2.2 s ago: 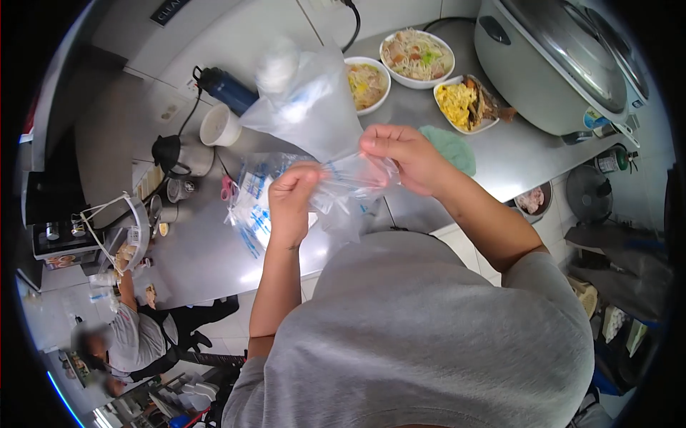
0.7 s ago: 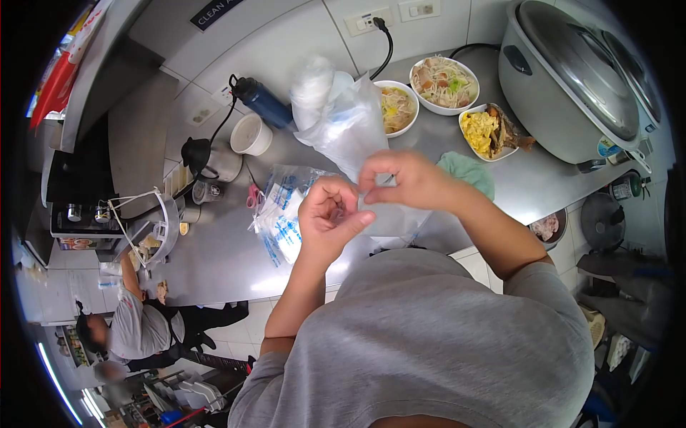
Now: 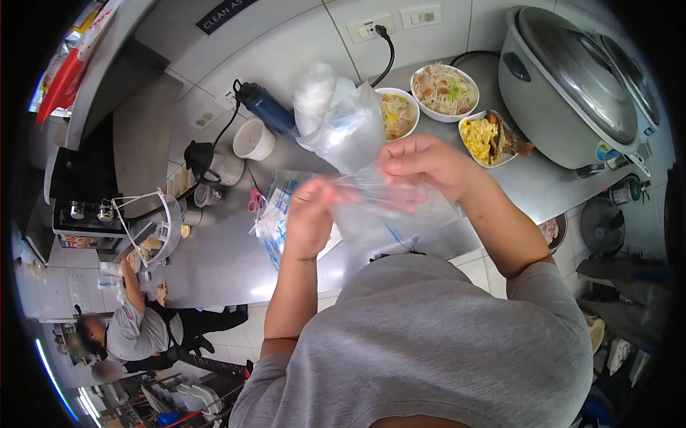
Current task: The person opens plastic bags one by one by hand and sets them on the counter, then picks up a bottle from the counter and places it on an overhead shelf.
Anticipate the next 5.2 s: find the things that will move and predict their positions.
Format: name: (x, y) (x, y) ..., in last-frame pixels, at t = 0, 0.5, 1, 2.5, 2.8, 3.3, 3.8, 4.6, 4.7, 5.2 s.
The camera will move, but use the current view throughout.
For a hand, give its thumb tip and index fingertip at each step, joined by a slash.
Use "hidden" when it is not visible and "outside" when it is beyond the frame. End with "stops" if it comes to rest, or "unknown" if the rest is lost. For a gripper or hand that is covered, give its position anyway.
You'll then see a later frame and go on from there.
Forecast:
clear plastic bag with blue print: (388, 212) (355, 142) stops
clear plastic bag with blue print: hidden hidden hidden hidden hidden (390, 220) (356, 208) (364, 257) (358, 262) (381, 239)
flat stack of plastic bags: (385, 224) (385, 224) (382, 219) (392, 224) (384, 217) (364, 219) (349, 203) stops
left hand: (327, 185)/(334, 187) (340, 169)/(349, 164) (362, 198)/(357, 193) (373, 233)/(378, 218) (359, 206)/(356, 205) (350, 216)/(336, 193) (345, 216)/(348, 219) (331, 253)/(310, 218) (357, 273)/(339, 218) (356, 232)/(359, 219)
right hand: (393, 163)/(386, 173) (384, 146)/(379, 150) (396, 195)/(397, 189) (462, 235)/(449, 220) (408, 242)/(404, 222) (419, 211)/(418, 215) (413, 184)/(410, 183) (382, 245)/(379, 237) (369, 254)/(362, 245) (442, 195)/(442, 184)

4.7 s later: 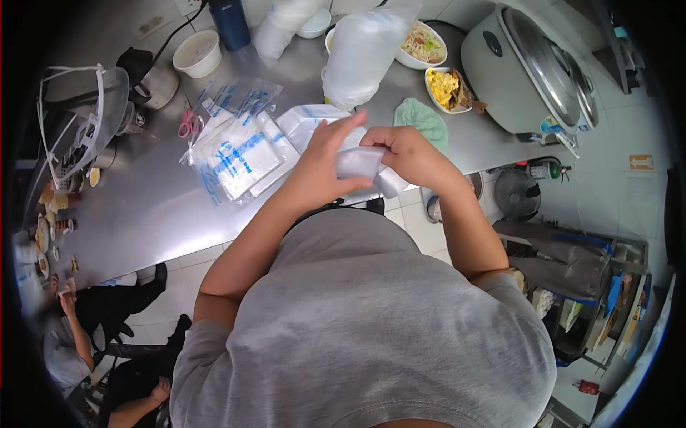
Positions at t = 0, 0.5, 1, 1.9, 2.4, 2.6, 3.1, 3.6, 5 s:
clear plastic bag with blue print: (367, 167) (384, 148) (426, 141) (476, 145) (469, 131) (457, 98) (356, 51) (400, 61) (444, 65)
left hand: (366, 180)/(358, 111) (353, 139)/(358, 125) (404, 128)/(397, 122) (455, 126)/(450, 126) (407, 92)/(410, 110) (398, 49)/(410, 48) (329, 88)/(310, 85) (405, 92)/(381, 72) (466, 130)/(458, 128)
right hand: (377, 159)/(368, 149) (419, 123)/(419, 114) (445, 115)/(449, 109) (480, 114)/(475, 115) (489, 98)/(481, 104) (464, 19)/(458, 26) (384, 40)/(376, 40) (397, 83)/(393, 58) (483, 115)/(483, 116)

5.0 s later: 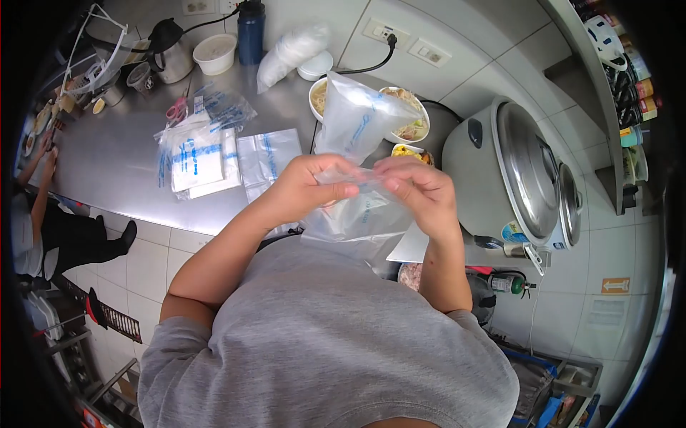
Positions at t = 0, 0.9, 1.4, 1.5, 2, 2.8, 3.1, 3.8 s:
clear plastic bag with blue print: (356, 216) (358, 151) (359, 107) (370, 107) (360, 123) stops
clear plastic bag with blue print: hidden hidden hidden hidden hidden (384, 240) (389, 231) (387, 209)
left hand: (357, 192)/(353, 189) (343, 69)/(358, 79) (340, 112)/(325, 72) (364, 134)/(351, 95) (300, 139)/(305, 133) (392, 220)/(390, 207) (400, 210)/(389, 203) (363, 163)/(357, 177)
right hand: (387, 181)/(387, 183) (415, 102)/(402, 101) (421, 110)/(411, 89) (389, 113)/(390, 93) (370, 173)/(387, 156) (399, 212)/(404, 207) (408, 199)/(416, 195) (449, 164)/(436, 164)

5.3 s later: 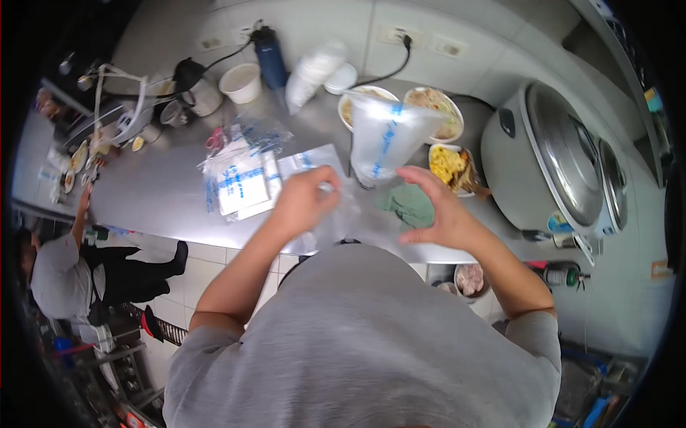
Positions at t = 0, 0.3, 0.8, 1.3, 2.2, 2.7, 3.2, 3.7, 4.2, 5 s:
clear plastic bag with blue print: (334, 212) (387, 208) (413, 129) (180, 167) (360, 203) (392, 210) (364, 205) (415, 103) (377, 136) (384, 132)
left hand: (331, 195)/(332, 189) (330, 156)/(319, 151) (527, 357)/(541, 342) (519, 347)/(541, 330) (417, 284)/(451, 239) (372, 212)/(368, 202) (359, 133)/(370, 155) (385, 71)/(402, 76) (355, 105)/(344, 94) (328, 195)/(327, 186)
right hand: (401, 216)/(402, 183) (405, 188)/(398, 175) (466, 92)/(438, 77) (233, 99)/(184, 98) (423, 164)/(410, 157) (401, 207)/(407, 202) (415, 226)/(411, 221) (452, 103)/(446, 95) (438, 116)/(430, 109) (383, 209)/(385, 193)

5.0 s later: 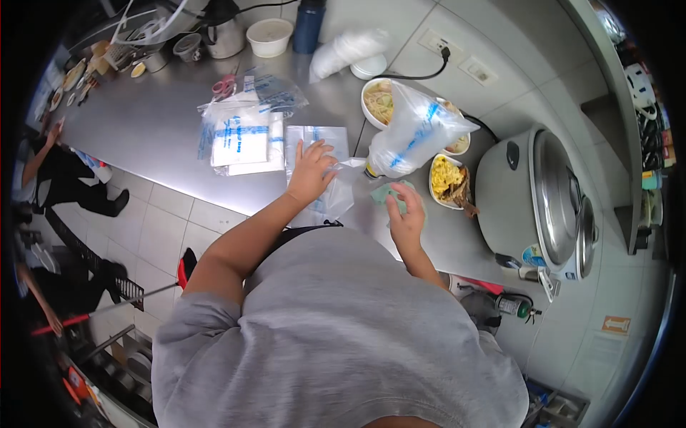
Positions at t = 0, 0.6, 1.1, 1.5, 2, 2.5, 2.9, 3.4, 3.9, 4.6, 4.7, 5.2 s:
clear plastic bag with blue print: (330, 195) (348, 187) (379, 201) (398, 206) (430, 117) (341, 143) (451, 181) (402, 126) (418, 133) (439, 127) stops
clear plastic bag with blue print: hidden hidden hidden hidden hidden hidden hidden hidden hidden (404, 192) (409, 197) (444, 191)
left hand: (334, 173)/(335, 163) (348, 197)/(351, 176) (378, 183)/(371, 179) (394, 187)/(382, 189) (419, 41)/(425, 52) (322, 89)/(328, 96) (430, 117)/(436, 129) (375, 126)/(376, 132) (409, 147)/(397, 118) (386, 170)/(391, 137) (390, 169)/(394, 143) (414, 137)/(410, 153)
right hand: (388, 201)/(395, 186) (358, 195)/(360, 185) (393, 192)/(397, 188) (423, 190)/(417, 190) (499, 94)/(486, 83) (390, 215)/(411, 193) (489, 191)/(469, 171) (428, 148)/(418, 147) (401, 157)/(415, 144) (412, 182)/(413, 175) (436, 172)/(436, 166) (453, 182)/(445, 183)

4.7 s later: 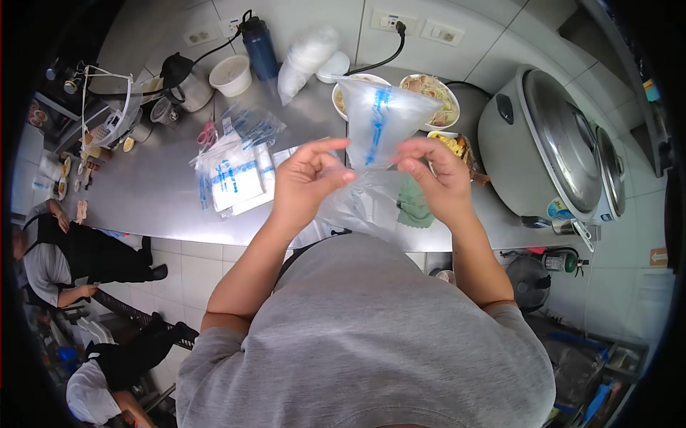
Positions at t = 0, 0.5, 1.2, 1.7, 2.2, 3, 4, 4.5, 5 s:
clear plastic bag with blue print: (359, 205) (385, 191) (378, 122) (382, 117) (379, 120) (379, 120) (379, 120) (379, 120) hidden
clear plastic bag with blue print: hidden hidden hidden hidden (325, 210) (264, 201) (380, 222) (343, 222) (345, 146)
left hand: (350, 175)/(347, 148) (356, 138)/(360, 155) (341, 120)/(349, 121) (354, 120)/(366, 123) (313, 225)/(322, 206) (254, 184)/(257, 175) (357, 169)/(361, 183) (340, 139)/(329, 159) (359, 68)/(374, 86)
right hand: (397, 163)/(397, 156) (417, 169)/(411, 172) (407, 138)/(403, 136) (364, 150)/(397, 124) (344, 213)/(342, 208) (283, 188)/(287, 188) (410, 209)/(408, 215) (386, 196)/(375, 197) (432, 97)/(429, 98)

